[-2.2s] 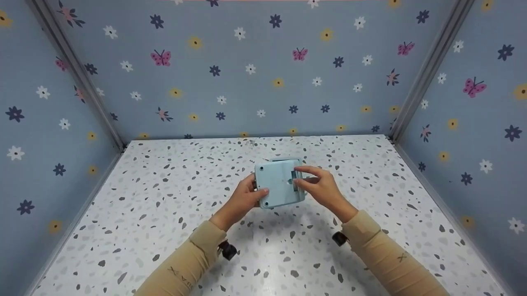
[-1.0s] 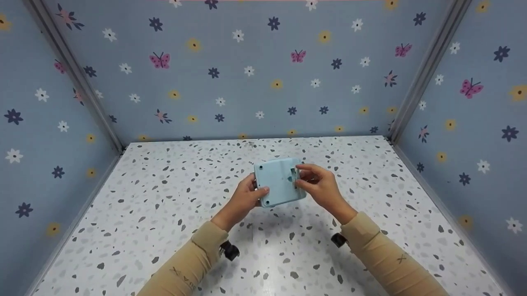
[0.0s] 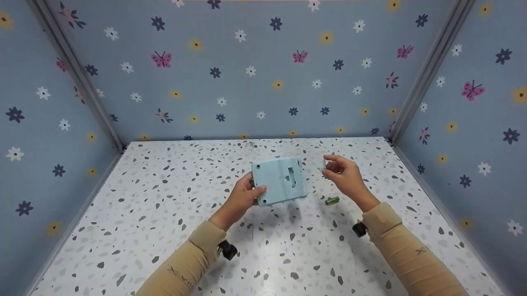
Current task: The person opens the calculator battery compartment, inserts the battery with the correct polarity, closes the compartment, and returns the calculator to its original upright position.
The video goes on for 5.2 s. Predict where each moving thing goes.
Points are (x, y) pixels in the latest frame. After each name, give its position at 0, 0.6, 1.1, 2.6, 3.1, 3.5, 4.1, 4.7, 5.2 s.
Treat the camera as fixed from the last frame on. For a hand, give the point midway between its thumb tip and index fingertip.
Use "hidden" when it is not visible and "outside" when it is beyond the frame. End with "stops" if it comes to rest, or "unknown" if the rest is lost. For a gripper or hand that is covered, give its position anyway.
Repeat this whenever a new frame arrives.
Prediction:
light blue calculator: (278, 182) (274, 182) (275, 182) (270, 182) stops
small light blue battery cover: (324, 167) (336, 172) (340, 182) (348, 191) (348, 194) hidden hidden hidden hidden
right hand: (317, 161) (329, 167) (335, 179) (344, 190) (343, 188) (338, 187) (329, 192) (325, 194) (321, 195)

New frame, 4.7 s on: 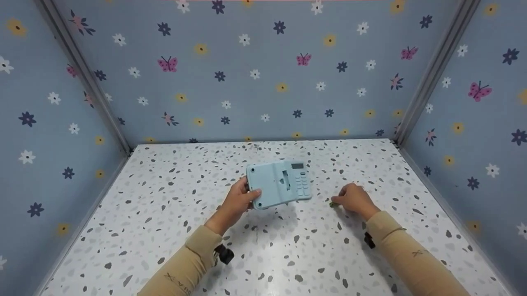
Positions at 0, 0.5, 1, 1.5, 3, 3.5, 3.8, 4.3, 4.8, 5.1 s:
green and yellow battery: (334, 203) (333, 204) (333, 204) (332, 203) (327, 179) (321, 177) (317, 176) (308, 175) (302, 177) (299, 179)
left hand: (254, 177) (253, 177) (253, 177) (253, 178) (256, 178) (257, 178) (258, 179) (260, 180) stops
right hand: (330, 196) (326, 197) (326, 194) (324, 200) (319, 177) (313, 174) (310, 173) (302, 172) (296, 172) (293, 172)

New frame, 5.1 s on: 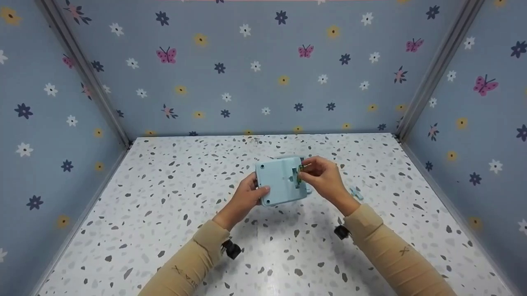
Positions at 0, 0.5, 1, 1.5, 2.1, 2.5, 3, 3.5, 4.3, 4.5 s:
right hand: (293, 166) (293, 168) (293, 167) (294, 165) (292, 168) (291, 169) (291, 170) (293, 168) (322, 161) (328, 163)

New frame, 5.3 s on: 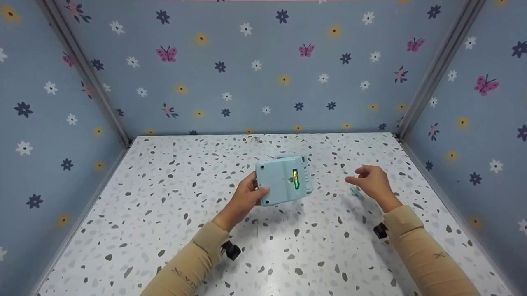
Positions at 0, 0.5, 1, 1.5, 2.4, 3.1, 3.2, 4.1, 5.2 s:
small light blue battery cover: (356, 192) (356, 192) (356, 192) (354, 188) (354, 184) (349, 172) (349, 171) (333, 171) (308, 174)
right hand: (345, 172) (347, 177) (347, 183) (348, 187) (347, 180) (342, 170) (341, 169) (324, 167) (301, 172)

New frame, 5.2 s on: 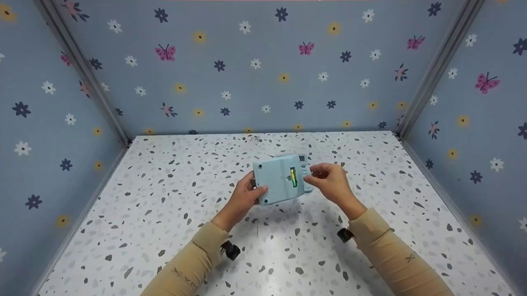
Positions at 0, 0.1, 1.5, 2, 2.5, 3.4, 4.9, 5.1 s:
small light blue battery cover: (308, 173) (306, 174) (300, 174) (299, 175) stops
right hand: (301, 171) (300, 171) (293, 170) (293, 173) (292, 175) (293, 177) (293, 171) (293, 171)

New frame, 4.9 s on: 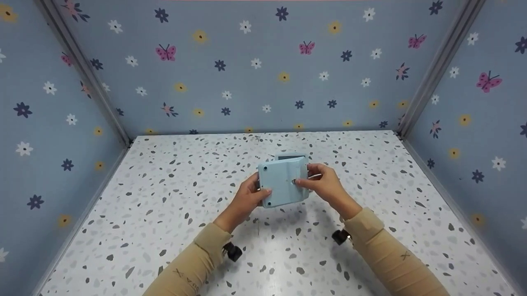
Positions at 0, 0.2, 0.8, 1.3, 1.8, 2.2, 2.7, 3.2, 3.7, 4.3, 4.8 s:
left hand: (266, 174) (265, 175) (265, 174) (264, 172) (271, 178) (277, 187) (278, 192) (272, 188) (265, 184) stops
right hand: (294, 170) (294, 171) (293, 170) (294, 169) (293, 167) (296, 168) (297, 170) (300, 168) (300, 169) (297, 167) (302, 162)

